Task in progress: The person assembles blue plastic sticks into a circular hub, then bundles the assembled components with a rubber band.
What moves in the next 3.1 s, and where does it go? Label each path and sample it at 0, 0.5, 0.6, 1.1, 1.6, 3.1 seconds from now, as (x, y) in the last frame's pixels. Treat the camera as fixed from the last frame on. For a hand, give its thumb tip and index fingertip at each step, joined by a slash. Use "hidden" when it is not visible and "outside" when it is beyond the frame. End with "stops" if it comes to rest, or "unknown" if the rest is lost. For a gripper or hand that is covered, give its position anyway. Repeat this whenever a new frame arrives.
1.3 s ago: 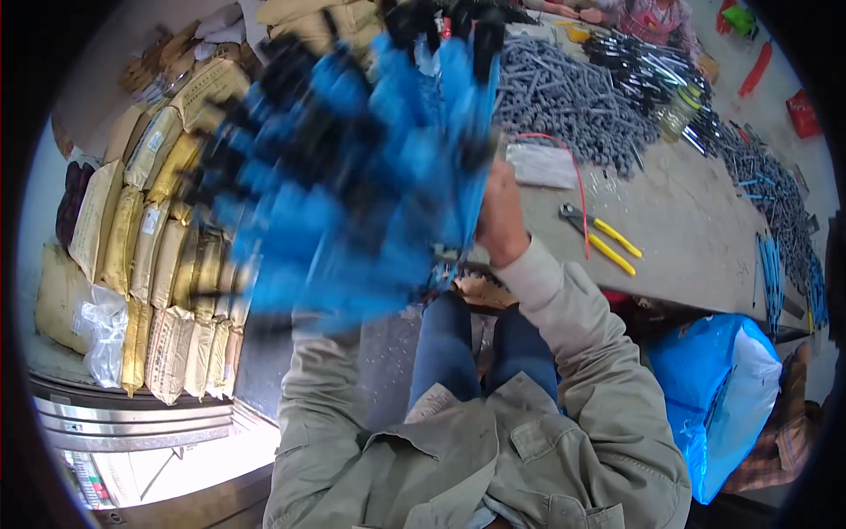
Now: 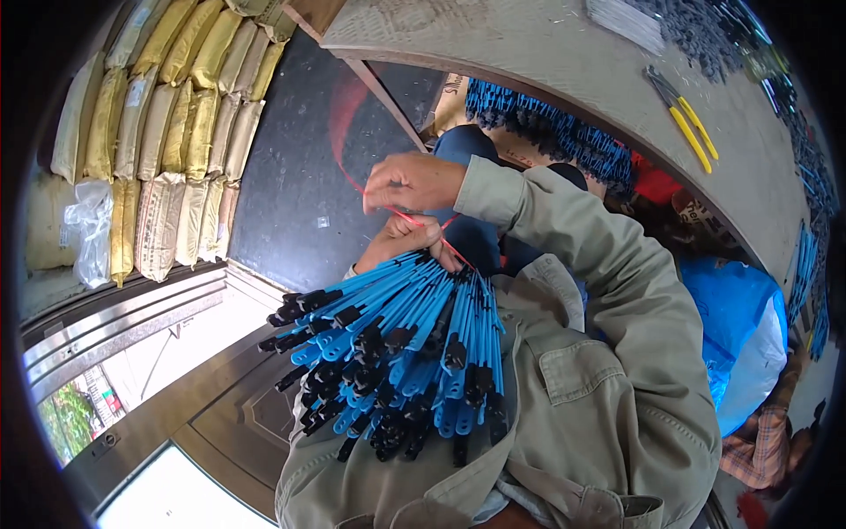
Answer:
bundle of blue plastic sticks with black tips: (403, 337) (402, 332) (401, 333) (426, 324) (415, 333) (505, 232)
red tying band: (410, 221) (442, 205) (435, 218) (470, 247) (465, 257) hidden
left hand: (433, 227)/(434, 257) (429, 216)/(433, 245) (425, 214)/(436, 241) (381, 191)/(408, 213) (392, 224)/(413, 239) (576, 239)/(572, 226)
right hand: (369, 208)/(378, 212) (462, 157)/(438, 173) (472, 157)/(445, 164) (540, 216)/(517, 216) (528, 272)/(515, 291) (530, 175)/(521, 181)

